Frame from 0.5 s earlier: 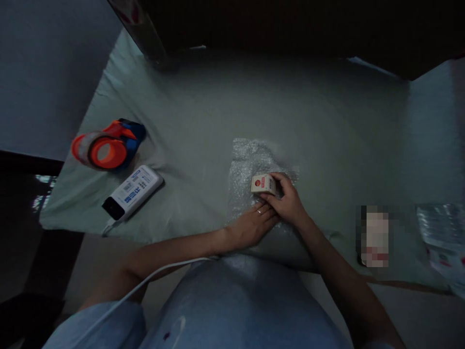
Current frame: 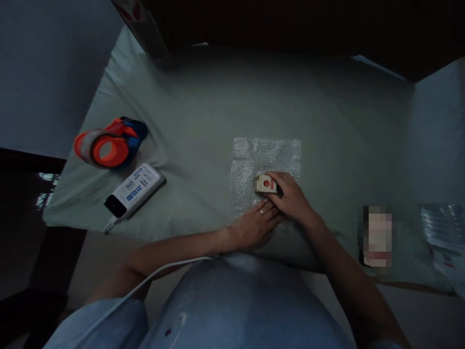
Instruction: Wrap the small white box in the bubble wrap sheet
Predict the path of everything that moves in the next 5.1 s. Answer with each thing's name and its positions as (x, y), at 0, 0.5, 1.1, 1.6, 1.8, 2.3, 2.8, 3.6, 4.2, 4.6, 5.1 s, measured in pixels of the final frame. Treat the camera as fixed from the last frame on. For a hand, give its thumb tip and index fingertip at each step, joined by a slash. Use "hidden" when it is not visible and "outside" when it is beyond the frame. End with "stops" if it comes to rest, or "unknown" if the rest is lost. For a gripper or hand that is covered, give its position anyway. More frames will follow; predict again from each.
bubble wrap sheet: (264, 178) (260, 179) (266, 173) (266, 168) (266, 168) (258, 167) (259, 168) (261, 168) (273, 169) (260, 169) (266, 166)
left hand: (274, 232)/(285, 216) (265, 232)/(281, 215) (251, 211)/(251, 209) (258, 180)/(251, 183) (258, 177)/(250, 180) (243, 170)/(235, 166) (245, 180)/(232, 168) (248, 182)/(236, 185) (259, 177)/(256, 182) (251, 176)/(247, 178) (244, 190)/(237, 187)
right hand: (266, 192)/(262, 173) (274, 198)/(278, 178) (287, 208)/(283, 209) (286, 180)/(285, 184) (292, 181)/(292, 177) (264, 201)/(257, 185) (265, 201)/(258, 186) (265, 200)/(256, 186) (266, 200)/(257, 189) (267, 199)/(257, 187) (258, 198)/(253, 185)

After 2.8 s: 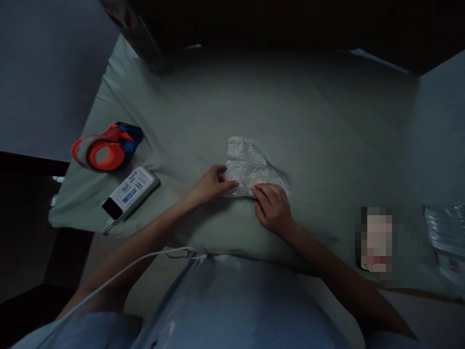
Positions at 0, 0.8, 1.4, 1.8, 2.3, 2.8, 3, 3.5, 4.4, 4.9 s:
bubble wrap sheet: (253, 170) (254, 169) (265, 171) (253, 170) (259, 167) (258, 165) (259, 164) (270, 166) (271, 167) (270, 170)
left hand: (237, 182)/(227, 169) (241, 184)/(230, 186) (250, 179)/(248, 184) (242, 179)/(240, 179) (236, 192)/(230, 188) (233, 184)/(229, 183) (235, 185)/(227, 170) (256, 183)/(251, 179) (252, 196)/(255, 194) (255, 198)/(258, 193)
right hand: (258, 203)/(250, 188) (258, 202)/(248, 188) (259, 202)/(249, 191) (259, 201)/(249, 189) (251, 200)/(245, 187) (250, 195)/(247, 187) (253, 193)/(247, 187) (259, 200)/(253, 191) (262, 196)/(252, 190) (284, 194)/(294, 185)

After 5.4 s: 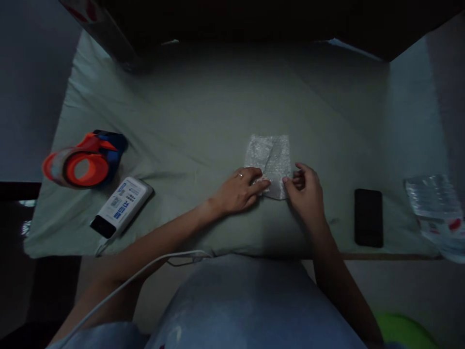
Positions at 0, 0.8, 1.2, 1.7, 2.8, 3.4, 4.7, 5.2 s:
bubble wrap sheet: (268, 167) (270, 166) (270, 165) (257, 161) (257, 163) (255, 167) (258, 154) (261, 152)
left hand: (254, 194)/(269, 184) (255, 193)/(270, 181) (258, 195)/(273, 181) (260, 190)/(268, 184) (255, 197)/(264, 190) (260, 200)/(262, 194) (253, 154)/(249, 146) (251, 163)/(259, 146)
right hand: (284, 179)/(290, 167) (279, 182)/(285, 183) (274, 183)/(278, 175) (271, 181)/(266, 178) (277, 192)/(269, 175) (262, 194)/(255, 171) (259, 155)/(257, 144) (259, 154)/(256, 144)

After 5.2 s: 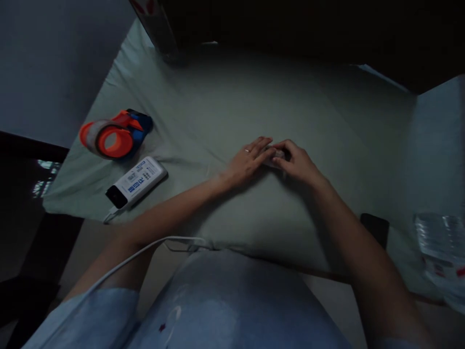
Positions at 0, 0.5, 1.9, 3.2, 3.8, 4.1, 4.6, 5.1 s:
bubble wrap sheet: (275, 158) (262, 179) (175, 206) (237, 185) (237, 185) (238, 176) (242, 179) (236, 176)
orange and blue tape dispenser: (116, 136) (116, 136) (115, 134) (223, 132) stops
left hand: (263, 167)/(275, 152) (263, 174)/(258, 156) (163, 214)/(171, 191) (226, 189)/(238, 172) (226, 189)/(238, 173) (227, 181)/(240, 164) (230, 183)/(246, 167) (233, 187)/(244, 167)
right hand: (272, 159)/(271, 150) (269, 160)/(265, 167) (133, 116)/(148, 117) (247, 161)/(247, 156) (247, 160)/(248, 159) (252, 156)/(250, 149) (250, 150)/(238, 146) (256, 149)/(243, 144)

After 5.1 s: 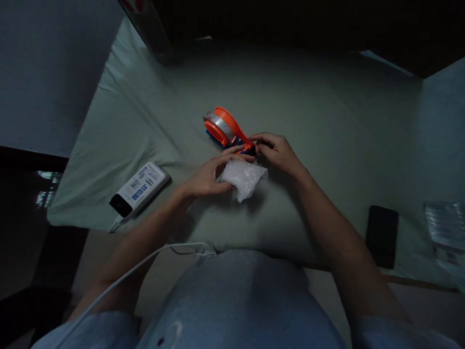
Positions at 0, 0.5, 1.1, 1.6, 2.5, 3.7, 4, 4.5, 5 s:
bubble wrap sheet: (243, 177) (237, 171) (241, 197) (237, 197) (248, 193) (258, 187) (257, 185) stops
orange and blue tape dispenser: (228, 133) (229, 131) (236, 137) (236, 144) (240, 148) (246, 147) stops
left hand: (241, 188)/(251, 167) (226, 183)/(243, 160) (230, 200)/(249, 183) (228, 199)/(247, 184) (239, 199)/(253, 180) (251, 195)/(256, 175) (252, 192)/(255, 178) stops
right hand: (260, 147)/(246, 142) (250, 152)/(247, 153) (252, 160)/(248, 158) (262, 166)/(262, 165) (269, 163)/(268, 159) (277, 166)/(278, 164) (283, 167)/(284, 166) (280, 169)/(279, 168) (284, 172)/(282, 170)

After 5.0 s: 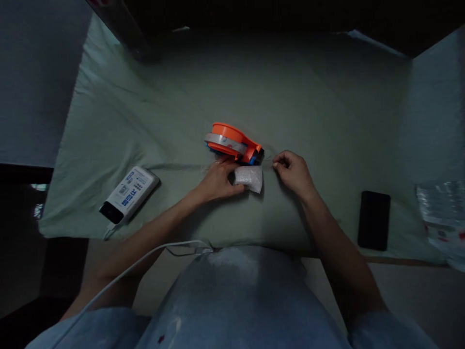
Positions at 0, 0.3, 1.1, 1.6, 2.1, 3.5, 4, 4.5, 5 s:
bubble wrap sheet: (248, 177) (249, 182) (250, 185) (250, 181) (246, 179) (237, 183) (236, 179) (239, 189) (250, 186)
left hand: (244, 186)/(246, 174) (243, 190)/(247, 172) (242, 192)/(248, 172) (243, 188)/(247, 170) (242, 188)/(243, 174) (232, 192)/(235, 174) (232, 188)/(234, 169) (233, 195)/(236, 177) (245, 196)/(245, 174)
right hand: (275, 165)/(273, 163) (270, 164)/(262, 152) (271, 167)/(262, 157) (267, 161)/(261, 149) (265, 155)/(260, 146) (275, 156)/(273, 154) (278, 161)/(274, 159) (279, 157)/(274, 155) (285, 153)/(280, 150)

